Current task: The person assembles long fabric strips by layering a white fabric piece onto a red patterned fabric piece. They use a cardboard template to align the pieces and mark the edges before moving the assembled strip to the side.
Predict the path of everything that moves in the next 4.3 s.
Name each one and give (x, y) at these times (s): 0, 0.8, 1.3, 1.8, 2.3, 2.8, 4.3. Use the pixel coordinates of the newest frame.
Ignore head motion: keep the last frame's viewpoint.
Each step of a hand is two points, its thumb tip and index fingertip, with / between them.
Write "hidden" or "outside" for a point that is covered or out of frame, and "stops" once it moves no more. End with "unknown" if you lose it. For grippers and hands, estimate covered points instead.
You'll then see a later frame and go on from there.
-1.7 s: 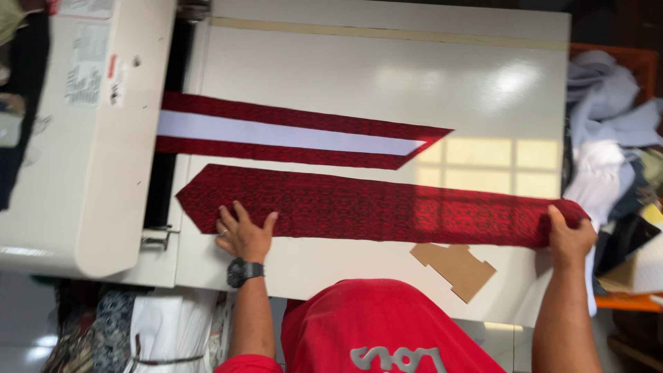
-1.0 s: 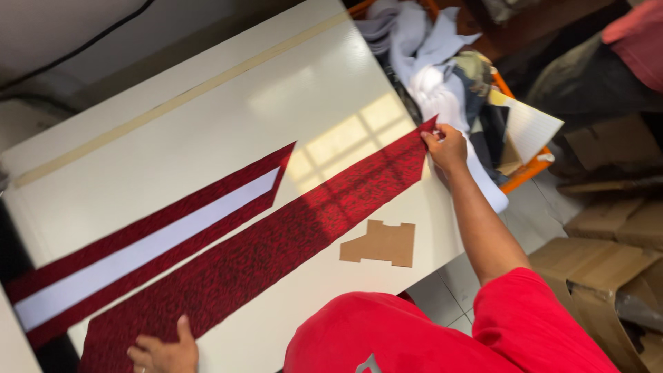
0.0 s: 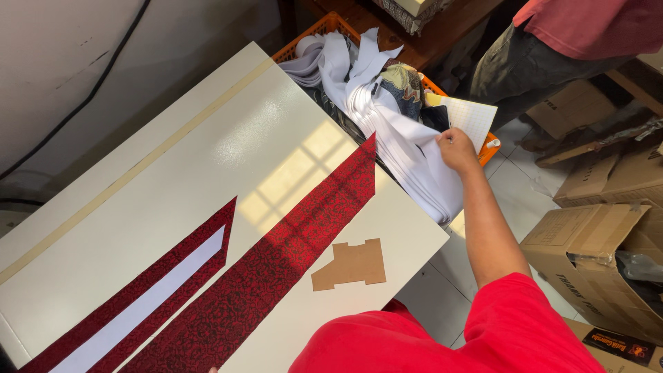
white fabric strip: (425, 143) (321, 237) (323, 300) (311, 298) (276, 309) (270, 307) (274, 302)
left hand: (214, 343)/(177, 351) (317, 338)/(305, 305) (247, 351)/(246, 346) outside outside outside outside
right hand: (435, 136)/(439, 139) (310, 313)/(295, 263) (410, 197)/(406, 168) (434, 188)/(431, 185) (364, 243)/(366, 238) (376, 222)/(378, 221) (373, 226)/(381, 226)

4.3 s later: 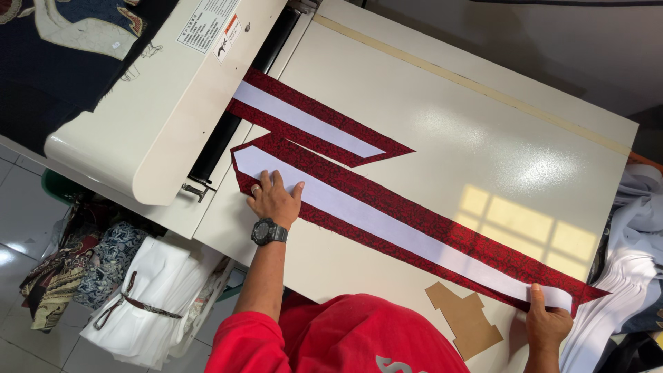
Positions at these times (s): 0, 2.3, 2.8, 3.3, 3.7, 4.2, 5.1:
white fabric strip: (392, 230) (406, 210) (402, 211) (398, 218) stops
brown cardboard template: (465, 318) (465, 318) (465, 318) (469, 282) (477, 306) (334, 232) (312, 197)
right hand: (537, 283)/(537, 288) (601, 240)/(605, 246) (598, 243)/(606, 246) (491, 309)/(525, 285) (491, 324)/(496, 320) (341, 239)/(346, 229) (317, 192)/(321, 188)

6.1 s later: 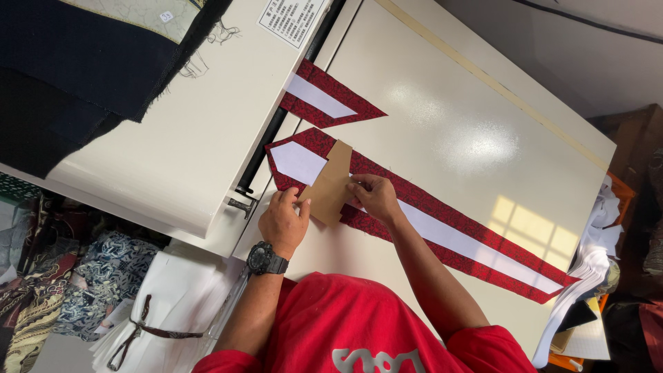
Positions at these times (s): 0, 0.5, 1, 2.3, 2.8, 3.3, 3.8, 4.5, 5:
brown cardboard template: (330, 186) (331, 187) (335, 187) (336, 188) (338, 187) (340, 190) stops
left hand: (307, 200)/(296, 191) (308, 202)/(297, 193) (310, 202)/(298, 192) (312, 202)/(301, 193) (313, 203)/(302, 192) (311, 205)/(304, 194) (311, 205)/(309, 197) stops
right hand: (350, 186)/(351, 180) (352, 187)/(353, 182) (356, 184)/(356, 177) (356, 182)/(358, 175) (361, 167)/(356, 156) (355, 156)/(344, 147) (355, 153)/(346, 146) (354, 154)/(360, 146) (353, 155)/(359, 145)

